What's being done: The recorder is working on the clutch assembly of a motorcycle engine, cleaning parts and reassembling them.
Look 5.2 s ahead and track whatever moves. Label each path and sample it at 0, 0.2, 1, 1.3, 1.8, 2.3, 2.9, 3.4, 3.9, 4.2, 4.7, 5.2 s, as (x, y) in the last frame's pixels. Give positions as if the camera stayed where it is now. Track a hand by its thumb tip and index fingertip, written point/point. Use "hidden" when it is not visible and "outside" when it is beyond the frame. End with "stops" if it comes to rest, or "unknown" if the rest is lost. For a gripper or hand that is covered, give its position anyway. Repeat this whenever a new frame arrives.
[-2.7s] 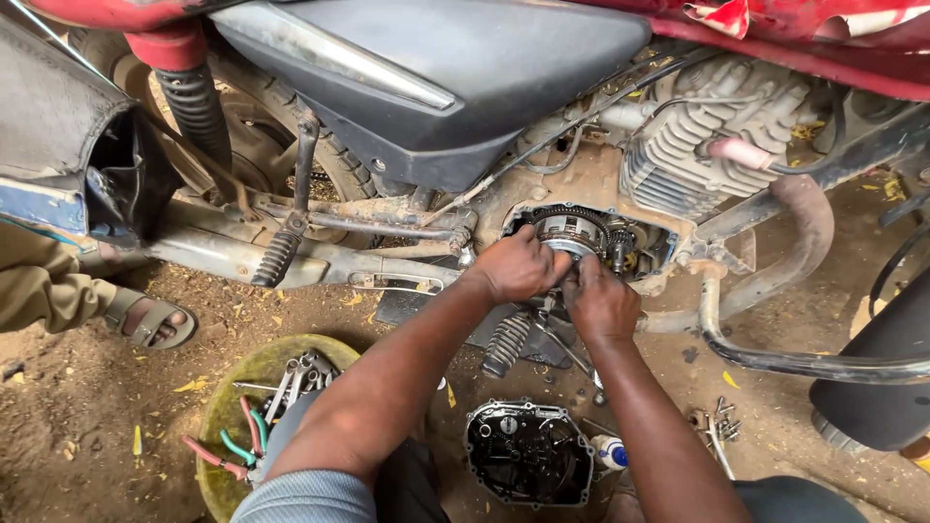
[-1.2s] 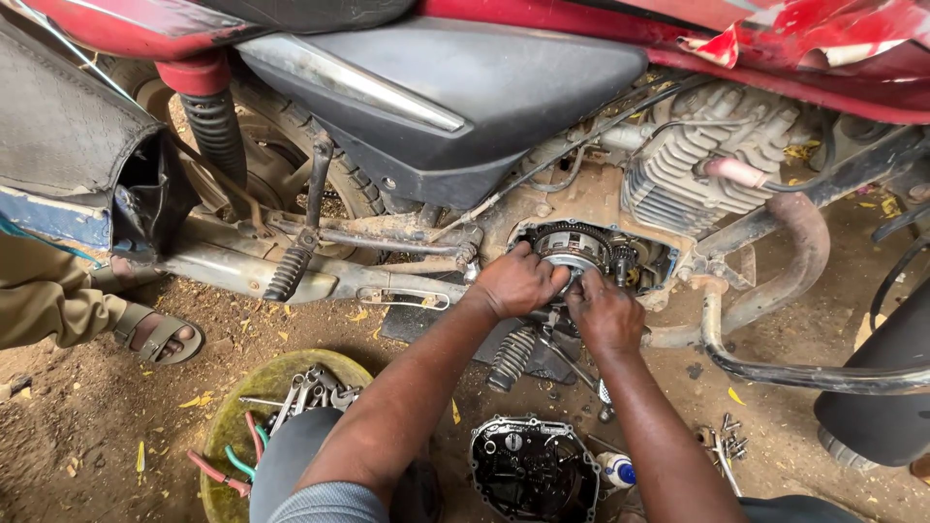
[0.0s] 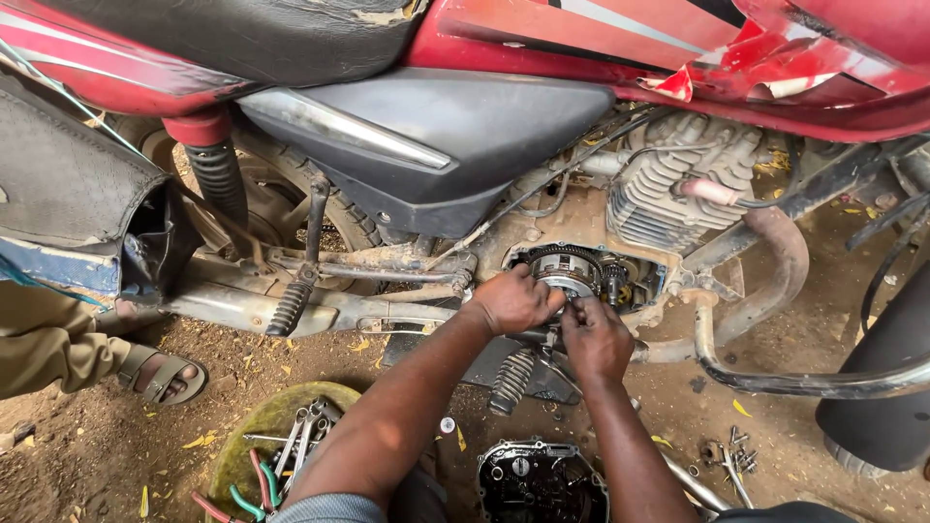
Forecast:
right hand: (573, 308)/(579, 308) (574, 305)/(579, 307) (567, 306)/(577, 301) (568, 301)/(577, 299) (571, 310)/(580, 298) (584, 311)/(590, 322) (588, 292)/(600, 306) (585, 290)/(599, 300) (581, 298)/(588, 301) (581, 306)/(578, 308) (577, 292)/(569, 298) (575, 283)/(567, 292)

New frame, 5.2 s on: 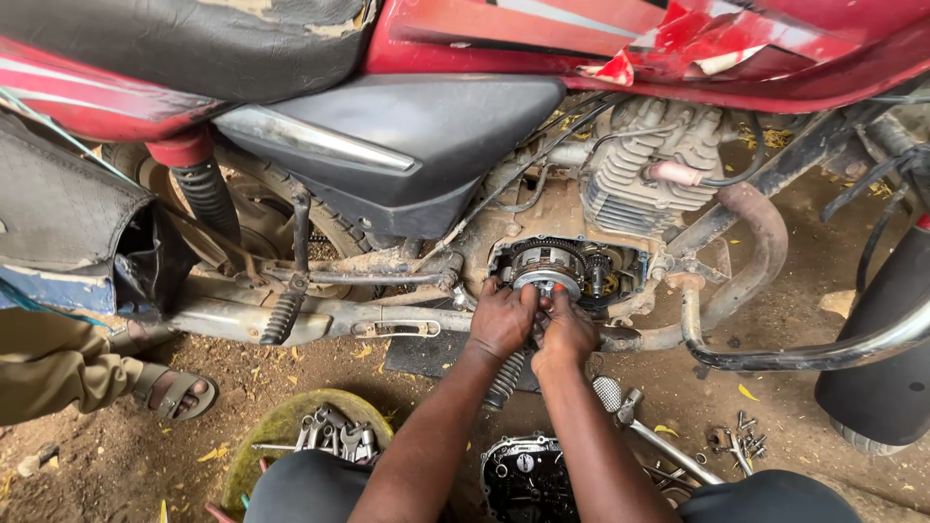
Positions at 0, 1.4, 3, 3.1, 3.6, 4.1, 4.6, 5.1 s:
round silver clutch plate assembly: (546, 288) (555, 290) (449, 287) (447, 293) (451, 287) (455, 280) (452, 273) (472, 277)
left hand: (530, 301)/(526, 297) (549, 302)/(538, 288) (428, 280)/(434, 274) (426, 282)/(438, 278) unknown
right hand: (560, 287)/(553, 296) (568, 308)/(579, 296) (555, 471)/(557, 469) (547, 473)/(540, 455) (571, 435)/(579, 438) (572, 453)/(581, 458) (564, 460)/(564, 457) (563, 464)/(561, 456)

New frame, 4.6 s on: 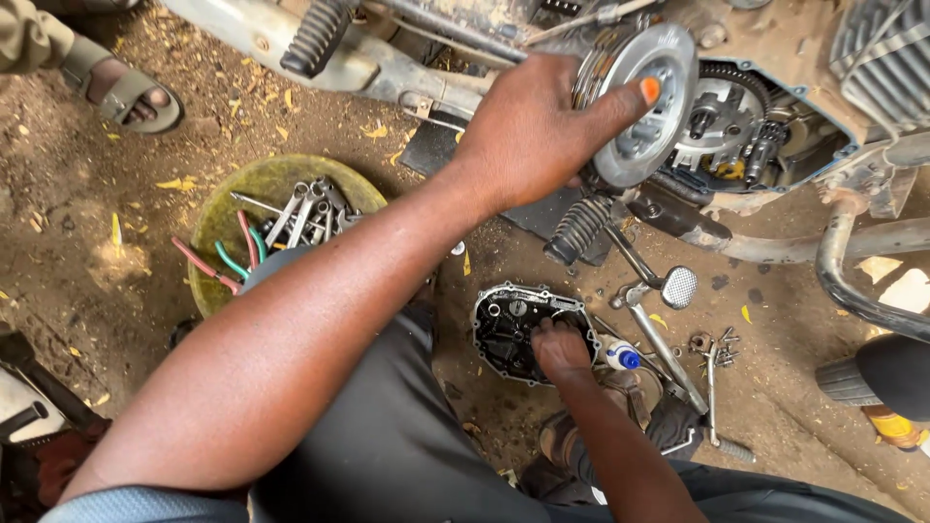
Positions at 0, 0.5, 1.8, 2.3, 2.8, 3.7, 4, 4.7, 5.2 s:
round silver clutch plate assembly: (639, 105) (650, 123) (658, 138) (672, 148) (689, 160) (684, 321) (676, 314) stops
left hand: (648, 95)/(606, 122) (661, 114)/(608, 136) (665, 128)/(609, 153) (661, 108)/(627, 131) (668, 150)/(635, 180) (683, 301)/(653, 312) (677, 295)/(650, 305) (683, 303)/(642, 306) (680, 312)/(615, 323)
right hand: (545, 341)/(545, 338) (540, 343)/(539, 335) (550, 353)/(552, 340) outside (674, 415)/(658, 390) (719, 311)/(720, 282) (719, 306)/(721, 278) (702, 300)/(725, 291) (712, 304)/(728, 297)

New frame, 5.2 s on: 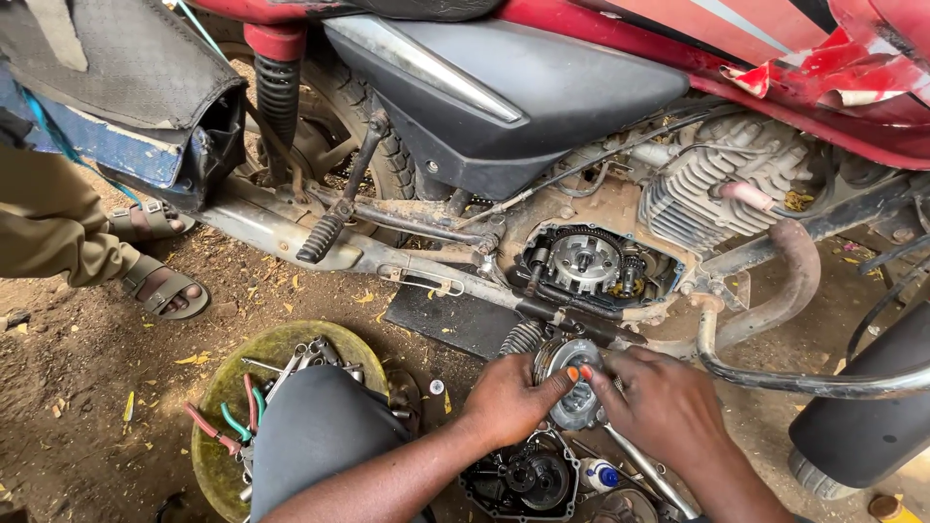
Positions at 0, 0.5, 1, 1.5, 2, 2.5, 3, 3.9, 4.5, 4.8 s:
round silver clutch plate assembly: (571, 382) (570, 379) (564, 374) (563, 370) (552, 353) stops
left hand: (573, 379)/(536, 399) (570, 379)/(537, 395) (565, 373)/(526, 392) (567, 373)/(526, 389) (540, 340)/(544, 354) (538, 336)/(545, 356) (543, 341)/(539, 359) (548, 345)/(533, 370) (553, 349)/(529, 374) (554, 353)/(521, 378)
right hand: (593, 370)/(610, 365) (594, 371)/(601, 365) (586, 364)/(598, 364) (582, 364)/(599, 372) (605, 367)/(595, 357) (570, 368)/(571, 353) (578, 384)/(579, 359) (576, 393)/(568, 371) (573, 390)/(583, 376) (572, 384)/(584, 374)

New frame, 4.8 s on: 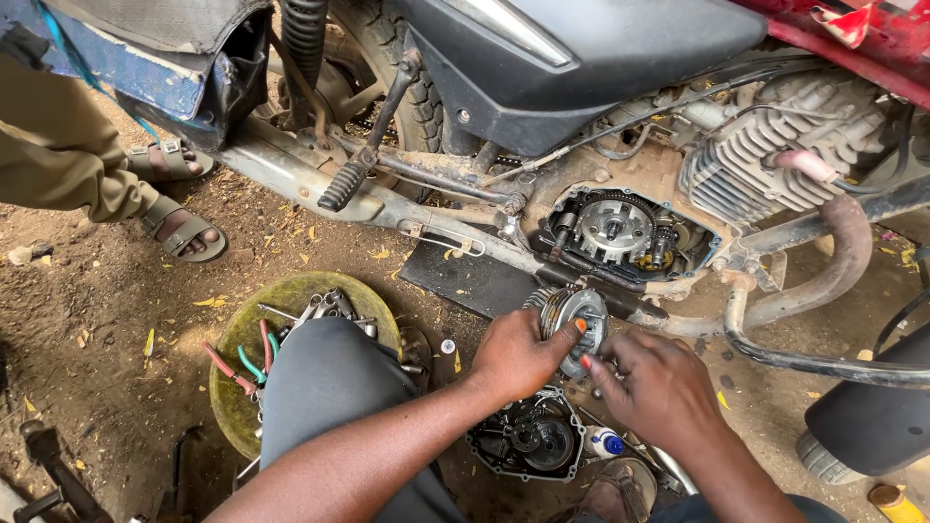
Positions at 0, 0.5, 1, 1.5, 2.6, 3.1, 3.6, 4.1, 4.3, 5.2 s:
round silver clutch plate assembly: (578, 330) (578, 328) (575, 324) (576, 326) (583, 338) (585, 344) (578, 348) (584, 340) (608, 314) (611, 264)
left hand: (579, 328)/(541, 352) (582, 331)/(542, 349) (577, 331)/(538, 349) (578, 332)/(540, 349) (585, 347)/(544, 357) (589, 354)/(546, 359) (577, 369)/(544, 361) (594, 346)/(562, 302) (606, 321)/(548, 333) (596, 274)/(582, 279)
right hand: (595, 362)/(608, 353) (591, 363)/(606, 358) (587, 361)/(601, 357) (591, 364)/(603, 360) (607, 350)/(618, 330) (607, 343)/(618, 355) (599, 361)/(606, 371) (601, 340)/(598, 353) (629, 311)/(622, 329) (634, 275)/(614, 290)

